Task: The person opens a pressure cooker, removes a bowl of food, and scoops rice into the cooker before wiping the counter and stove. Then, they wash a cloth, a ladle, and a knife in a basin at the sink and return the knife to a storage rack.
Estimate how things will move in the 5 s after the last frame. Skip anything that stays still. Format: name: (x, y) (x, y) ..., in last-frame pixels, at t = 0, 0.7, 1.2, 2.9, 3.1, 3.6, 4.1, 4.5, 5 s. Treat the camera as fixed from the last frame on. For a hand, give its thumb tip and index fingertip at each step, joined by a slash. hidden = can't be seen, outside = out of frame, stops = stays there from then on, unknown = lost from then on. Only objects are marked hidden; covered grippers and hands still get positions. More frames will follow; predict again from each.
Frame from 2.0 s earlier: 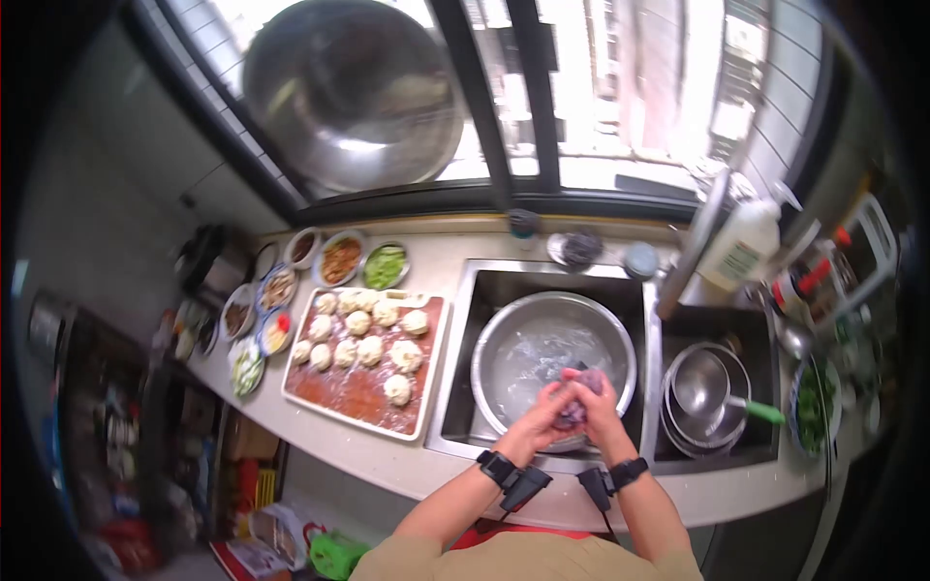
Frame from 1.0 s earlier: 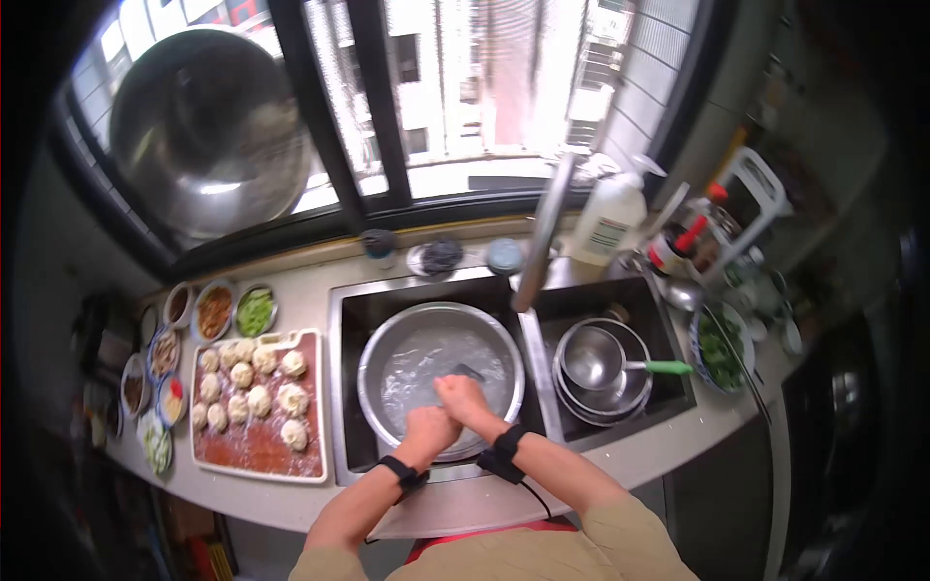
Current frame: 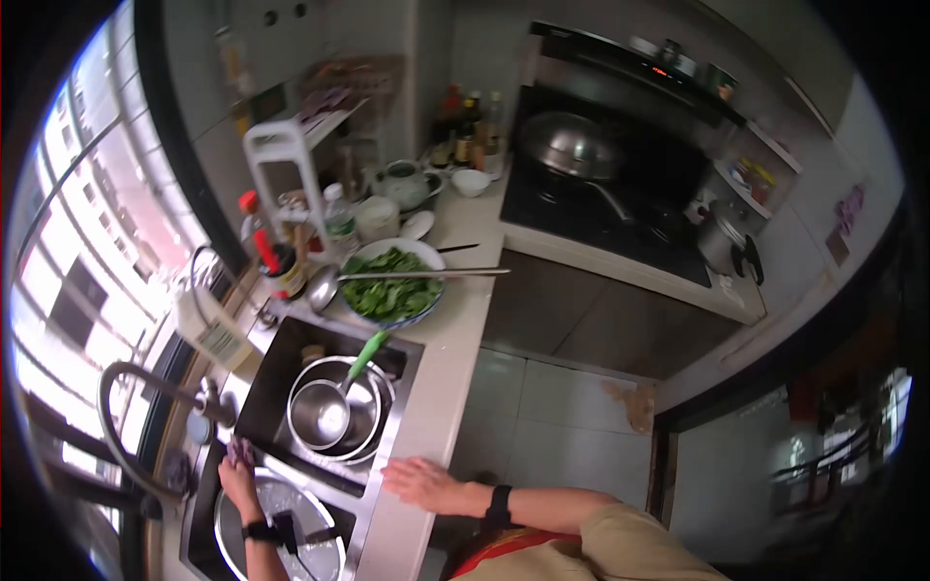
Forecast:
purple cleaning cloth: (240, 452) (518, 312) (519, 205) hidden (618, 210) (650, 232) (630, 242) (583, 217) (641, 221)
left hand: (235, 460)/(232, 457) (524, 320)/(523, 312) (534, 215)/(528, 205) unknown
right hand: (404, 494)/(386, 480) (579, 332)/(574, 331) (656, 309)/(654, 305) unknown

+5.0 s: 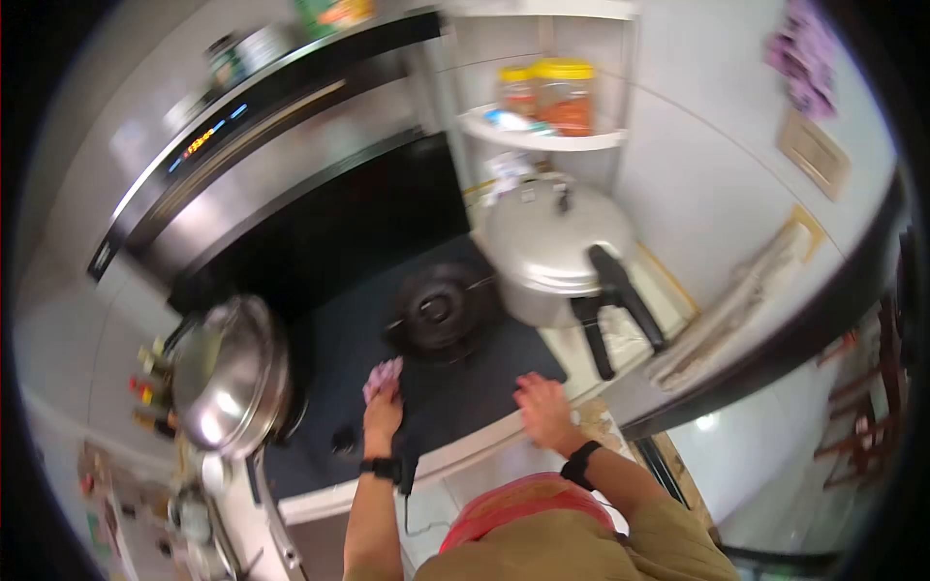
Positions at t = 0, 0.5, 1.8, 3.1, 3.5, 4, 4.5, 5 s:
purple cleaning cloth: (382, 378) (486, 395) (371, 456) (241, 522) (242, 496) (299, 507) (380, 512) outside
left hand: (398, 397)/(398, 373) (492, 418)/(497, 397) (392, 468)/(389, 453) (247, 516)/(243, 510) (262, 508)/(254, 496) (302, 503)/(290, 496) (367, 527)/(362, 511) outside
right hand: (527, 410)/(520, 395) (535, 411)/(530, 393) (558, 399)/(543, 385) (410, 468)/(402, 452) (410, 470)/(400, 451) (412, 471)/(404, 451) (425, 466)/(411, 460) (402, 549)/(384, 537)

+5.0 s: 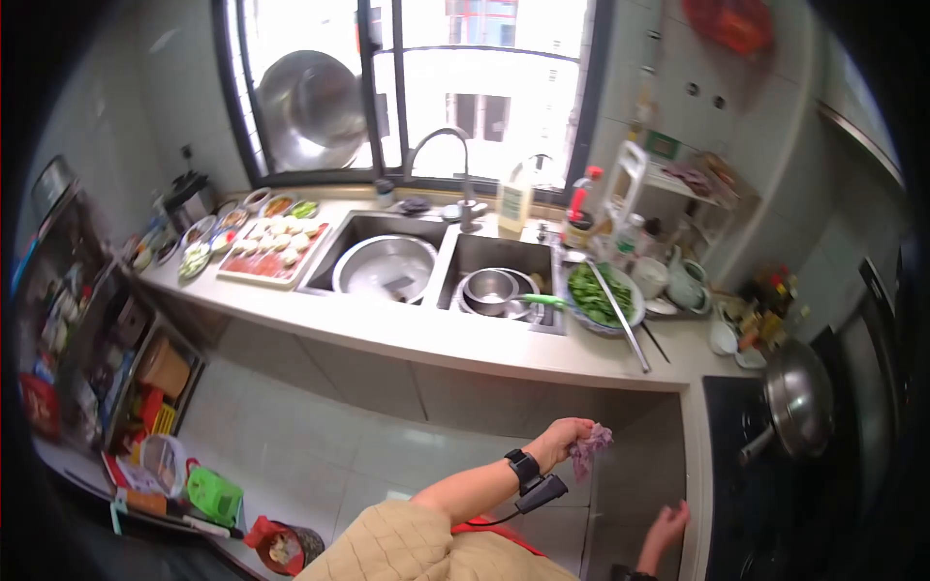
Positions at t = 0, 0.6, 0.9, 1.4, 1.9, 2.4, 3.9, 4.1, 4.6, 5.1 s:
purple cleaning cloth: (589, 447) (461, 322) (444, 319) (352, 305) (280, 292) (228, 282) (348, 281) (360, 265) (377, 273) (384, 265)
cleaver with wooden handle: (400, 288) (400, 288) (400, 288) (400, 288) (400, 288) (400, 288) (395, 277) (405, 287) (413, 271) (421, 279)
left hand: (590, 436)/(599, 426) (371, 343)/(376, 339) (317, 321)/(319, 316) (341, 114)/(353, 111) (277, 174)/(276, 170) (211, 297)/(214, 293) (340, 278)/(344, 277) (353, 260)/(353, 264) (382, 285)/(380, 277) (383, 252)/(388, 258)
right hand: (663, 512)/(680, 502) (455, 331)/(463, 315) (431, 344)/(435, 318) (330, 336)/(319, 318) (282, 325)/(272, 308) (233, 319)/(226, 289) (387, 294)/(391, 290) (400, 295)/(403, 289) (406, 269)/(409, 275) (414, 286)/(428, 285)

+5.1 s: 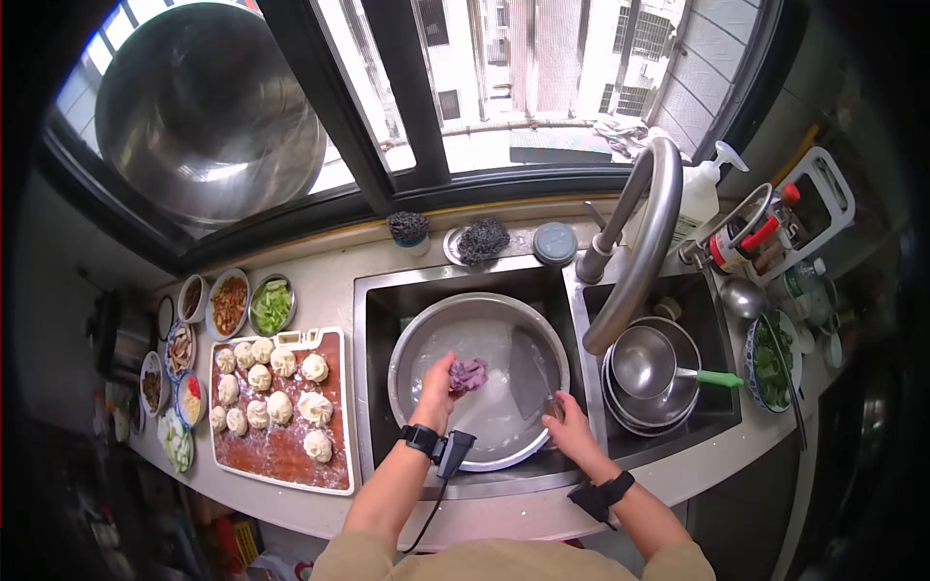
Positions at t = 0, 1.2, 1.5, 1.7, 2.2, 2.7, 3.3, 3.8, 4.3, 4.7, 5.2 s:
purple cleaning cloth: (465, 376) hidden hidden (498, 388) (310, 260) (385, 267) (334, 274) (472, 350) (464, 371) (492, 390) (506, 407)
cleaver with wooden handle: (532, 378) (492, 413) stops
left hand: (452, 354)/(463, 359) (533, 429)/(531, 418) (526, 431)/(513, 428) (499, 398)/(487, 398) (323, 262)/(318, 269) (385, 285)/(389, 281) (353, 300)/(348, 283) (452, 366)/(464, 348) (461, 365)/(462, 360) (476, 356)/(502, 366) (486, 364)/(511, 374)
right hand: (545, 420)/(557, 399) (499, 384)/(498, 385) (516, 378)/(512, 396) (516, 398)/(521, 390) (567, 440)/(570, 430) (564, 435)/(565, 429) (569, 447)/(568, 442) (569, 449)/(568, 444) (554, 445)/(555, 441) (509, 378)/(508, 369) (506, 385)/(505, 370)

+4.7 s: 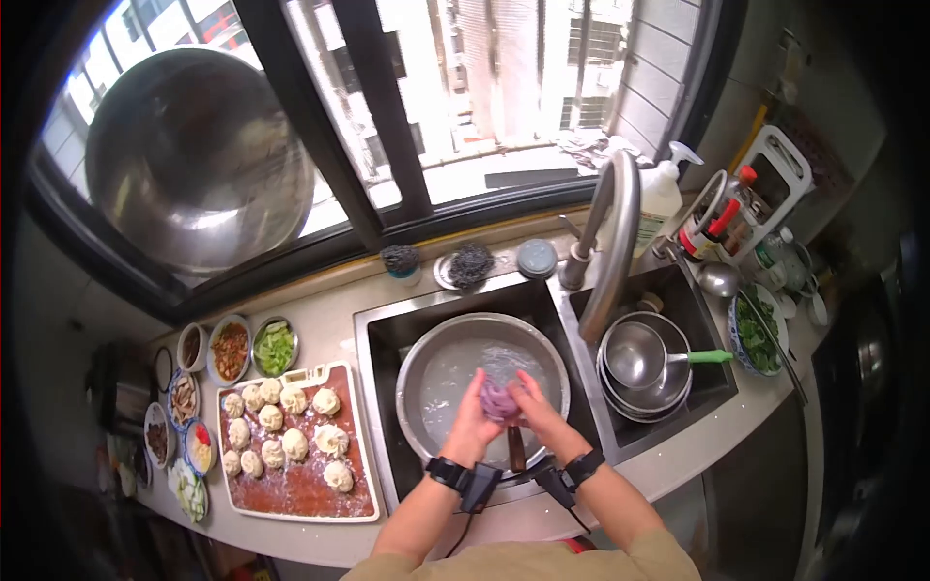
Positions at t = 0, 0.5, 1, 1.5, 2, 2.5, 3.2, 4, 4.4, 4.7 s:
purple cleaning cloth: (498, 399) (514, 413) (515, 413) (508, 394) (502, 376) (495, 358) (507, 277) (460, 303) (536, 270) (577, 337)
steel wool scrubber on small metal dish: (466, 267) (466, 267) (466, 267) (466, 267) (466, 267) (466, 267) (449, 282) (424, 308) (461, 268) (461, 269)
left hand: (479, 370)/(504, 376) (490, 376)/(513, 383) (525, 401)/(523, 386) (532, 414)/(528, 386) (525, 404)/(513, 391) (507, 369)/(493, 332) (458, 293)/(444, 273) (439, 315)/(414, 299) (472, 284)/(458, 257) (476, 290)/(452, 259)
right hand: (512, 385)/(509, 379) (511, 392)/(508, 379) (515, 392)/(504, 369) (509, 384)/(501, 371) (515, 375)/(511, 374) (516, 361)/(511, 361) (520, 263)/(514, 253) (463, 317)/(460, 314) (555, 308)/(548, 287) (605, 329)/(604, 318)

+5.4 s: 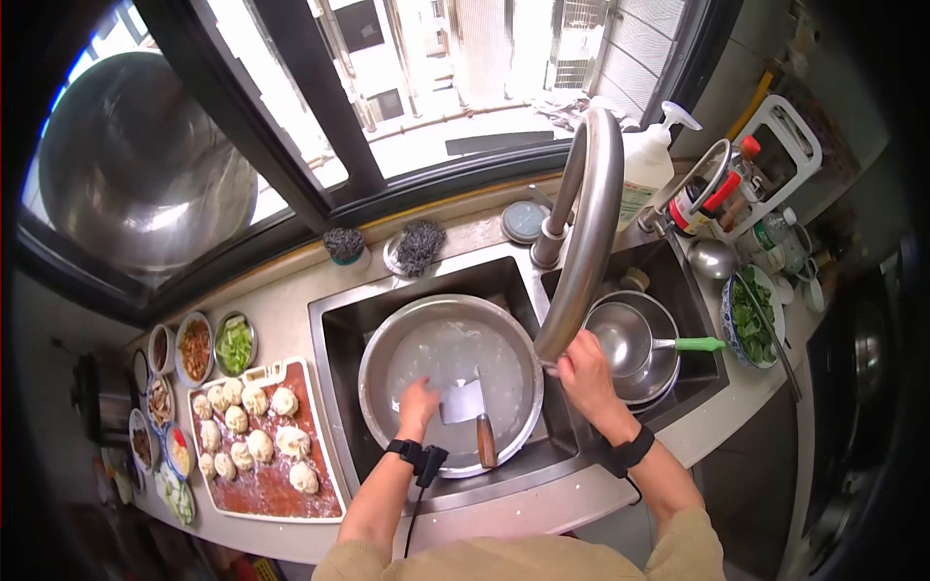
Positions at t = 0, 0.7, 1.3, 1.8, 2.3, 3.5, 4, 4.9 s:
purple cleaning cloth: (469, 344) (406, 357) (393, 388) (467, 440) (450, 383) (433, 395) stops
cleaver with wooden handle: (466, 407) (468, 395) (492, 388) (511, 392) (500, 413) (495, 384) (488, 397) (477, 393)
left hand: (436, 389)/(424, 375) (420, 396)/(415, 377) (384, 412)/(378, 400) (464, 440)/(471, 432) (449, 381)/(448, 368) (480, 412)/(478, 397) (496, 404)/(496, 401) (508, 394)/(507, 387)
right hand: (561, 358)/(554, 337) (485, 427)/(496, 417) (522, 430)/(530, 408) (543, 437)/(543, 407) (546, 464)/(536, 433) (538, 444)/(535, 412) (582, 223)/(577, 224) (517, 402)/(511, 397)

